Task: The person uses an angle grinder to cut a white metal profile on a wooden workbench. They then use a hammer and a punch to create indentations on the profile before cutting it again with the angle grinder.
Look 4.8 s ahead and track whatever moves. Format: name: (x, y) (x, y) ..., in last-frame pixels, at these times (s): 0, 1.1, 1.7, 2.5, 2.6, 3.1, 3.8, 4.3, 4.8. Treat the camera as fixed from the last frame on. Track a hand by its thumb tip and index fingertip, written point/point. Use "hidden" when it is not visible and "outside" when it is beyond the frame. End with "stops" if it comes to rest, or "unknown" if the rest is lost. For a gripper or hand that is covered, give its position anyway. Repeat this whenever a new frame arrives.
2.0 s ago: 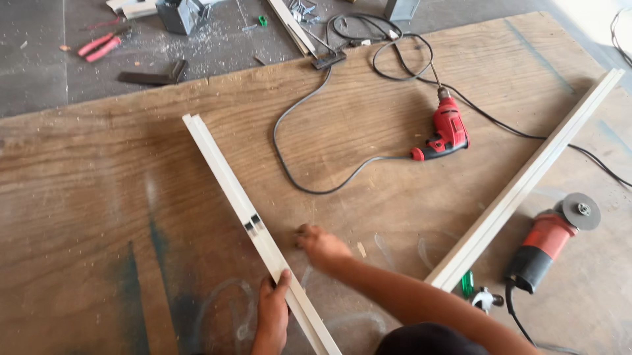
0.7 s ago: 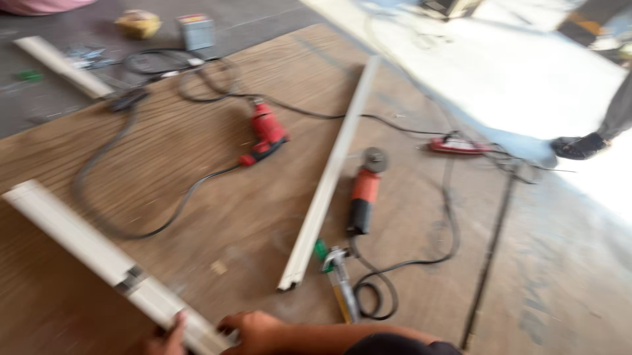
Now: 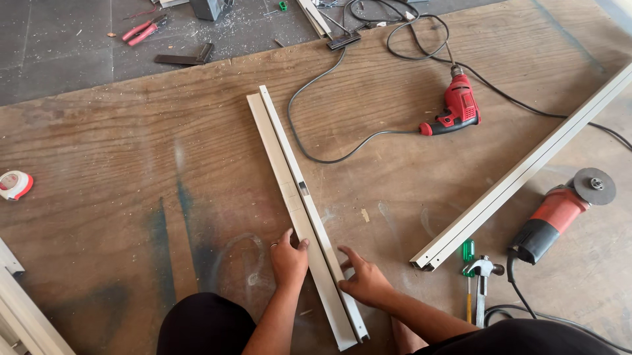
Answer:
short wide white metal profile: (304, 217) (316, 214) (315, 208) (315, 207) (317, 208) (321, 213) (322, 202) stops
orange and black angle grinder: (558, 214) (558, 214) (558, 214) (558, 214) (559, 216) (559, 225) (403, 204) (367, 205) (356, 219)
small round metal lock nut: (595, 183) (595, 183) (595, 183) (595, 183) (595, 183) (599, 191) (385, 153) (346, 157) (363, 163)
left hand: (307, 240)/(288, 230) (345, 264)/(326, 215) (346, 263)/(326, 213) (353, 271)/(331, 224) (355, 271)/(332, 223) (352, 271)/(331, 223) (430, 234)/(418, 229) (389, 226)/(379, 221) (357, 236)/(341, 224)
right hand: (345, 285)/(342, 248) (346, 281)/(344, 240) (361, 274)/(345, 254) (550, 218)/(583, 210) (546, 227)/(578, 238) (545, 233)/(531, 237) (397, 255)/(421, 236) (406, 296)/(397, 246) (357, 278)/(365, 224)

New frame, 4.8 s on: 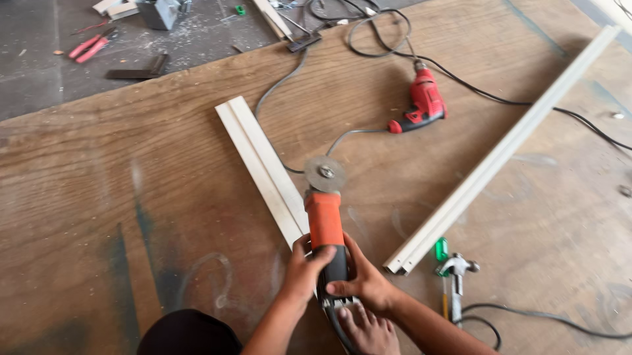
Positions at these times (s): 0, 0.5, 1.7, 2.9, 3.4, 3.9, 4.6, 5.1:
orange and black angle grinder: (327, 227) (276, 244) (254, 230) stops
small round metal lock nut: (326, 172) (261, 187) (259, 181) (257, 182) (255, 181) (268, 184) (287, 186) (300, 189)
left hand: (328, 245)/(313, 232) (289, 225)/(282, 210) (278, 217)/(266, 198) (279, 217)/(267, 199) (277, 217)/(269, 199) stops
right hand: (327, 290)/(336, 231) (296, 309)/(306, 244) (264, 170)/(275, 162) (271, 182)/(269, 172) (275, 187)/(254, 179) (270, 193)/(272, 176) (270, 206)/(261, 167) (285, 171)/(291, 150)

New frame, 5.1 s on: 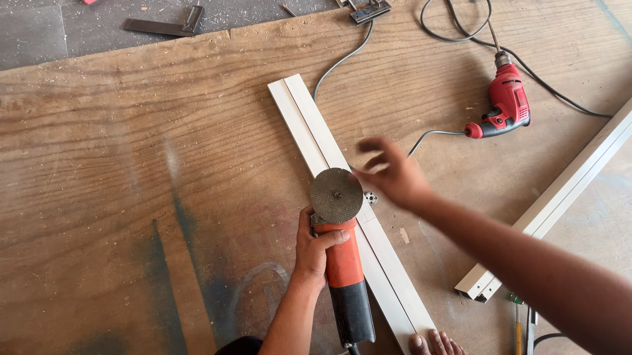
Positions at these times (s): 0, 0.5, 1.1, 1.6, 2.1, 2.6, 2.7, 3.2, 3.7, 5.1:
small round metal lock nut: (371, 198) (371, 198) (383, 185) (342, 190) (336, 193) stops
right hand: (356, 175)/(361, 148) (374, 215)/(367, 194) (383, 195)/(377, 178) (349, 203)/(335, 181) (342, 204)/(327, 185) (341, 205)/(327, 186) (342, 204)/(327, 184) (341, 203)/(341, 191) (339, 204)/(327, 185) (361, 200)/(347, 202)

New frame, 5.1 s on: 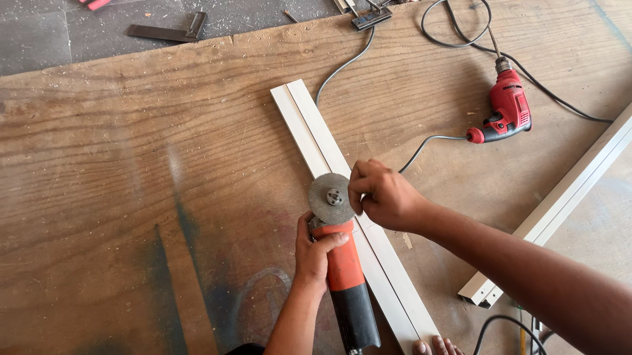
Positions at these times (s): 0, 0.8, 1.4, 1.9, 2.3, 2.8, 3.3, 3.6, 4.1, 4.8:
orange and black angle grinder: (343, 263) (352, 269) (353, 270) (351, 271) (354, 267) (347, 220) (351, 220) (359, 220) (348, 215) (384, 223)
small round metal lock nut: (334, 197) hidden hidden hidden (343, 198) (305, 169) (309, 168) (319, 167) (307, 171) (351, 167)
left hand: (344, 234)/(323, 206) (360, 245)/(343, 211) (358, 247)/(342, 211) (357, 243)/(340, 206) (354, 239)/(336, 207) (362, 215)/(351, 202) (371, 218)/(362, 207) (381, 223)/(369, 209) (363, 225)/(360, 210) (407, 234)/(386, 204)
right hand: (361, 204)/(347, 206) (332, 224)/(322, 198) (332, 231)/(319, 190) (326, 224)/(317, 184) (340, 225)/(342, 163) (389, 280)/(368, 258) (417, 302)/(404, 250) (424, 308)/(405, 256) (425, 308)/(412, 276) (498, 283)/(486, 273)

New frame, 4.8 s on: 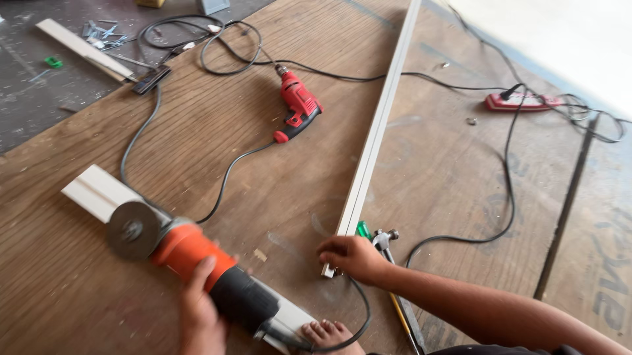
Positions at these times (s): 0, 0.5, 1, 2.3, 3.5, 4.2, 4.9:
orange and black angle grinder: (196, 261) (265, 224) (320, 169) (393, 114) (386, 119) (385, 124) (372, 130)
small round metal lock nut: (131, 231) (231, 170) (306, 114) (382, 72) (369, 79) (368, 86) (350, 88)
left hand: (211, 261)/(203, 240) (285, 222)/(275, 216) (335, 167)/(326, 174) (406, 109)/(396, 118) (400, 114)/(391, 123) (399, 117)/(382, 121) (383, 124)/(376, 130)
right hand: (324, 257)/(320, 251) (347, 253)/(339, 254) (461, 159)/(459, 159) (514, 85)/(516, 63) (516, 99)/(513, 84) (511, 98)/(507, 90) (405, 139)/(392, 146)

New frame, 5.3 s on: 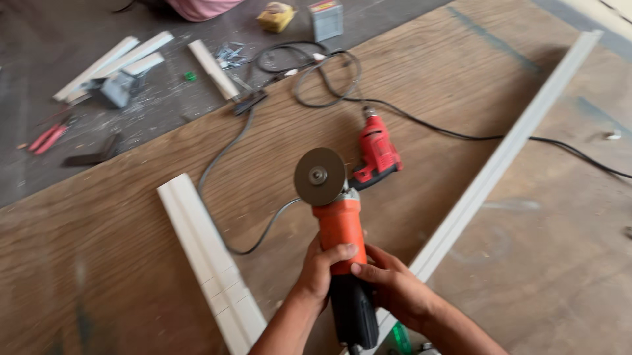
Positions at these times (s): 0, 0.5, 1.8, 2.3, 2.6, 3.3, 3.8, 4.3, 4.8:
short wide white metal profile: (225, 291) (207, 313) (224, 283) stops
orange and black angle grinder: (342, 242) (281, 292) (259, 289) (271, 290) (290, 292) (425, 279) (292, 296) (271, 294) (299, 276)
small round metal lock nut: (318, 176) (238, 195) (213, 262) (231, 266) (251, 249) (393, 196) (242, 251) (226, 268) (254, 254)
black power cord of the red drill: (229, 248) (229, 248) (229, 248) (229, 248) (229, 248) (169, 109) (84, 248) stops
left hand: (349, 247)/(355, 228) outside/(223, 325) (247, 313)/(267, 286) (266, 310)/(284, 292) (283, 341)/(288, 303) (221, 143)/(198, 99) (267, 334)/(282, 308) (262, 315)/(282, 294) (261, 301)/(283, 285)
right hand: (354, 265)/(342, 254) (264, 314)/(271, 284) (241, 301)/(263, 281) (253, 303)/(277, 286) (269, 296)/(290, 284) (410, 272)/(415, 267) (273, 306)/(289, 288) (258, 305)/(276, 291) outside

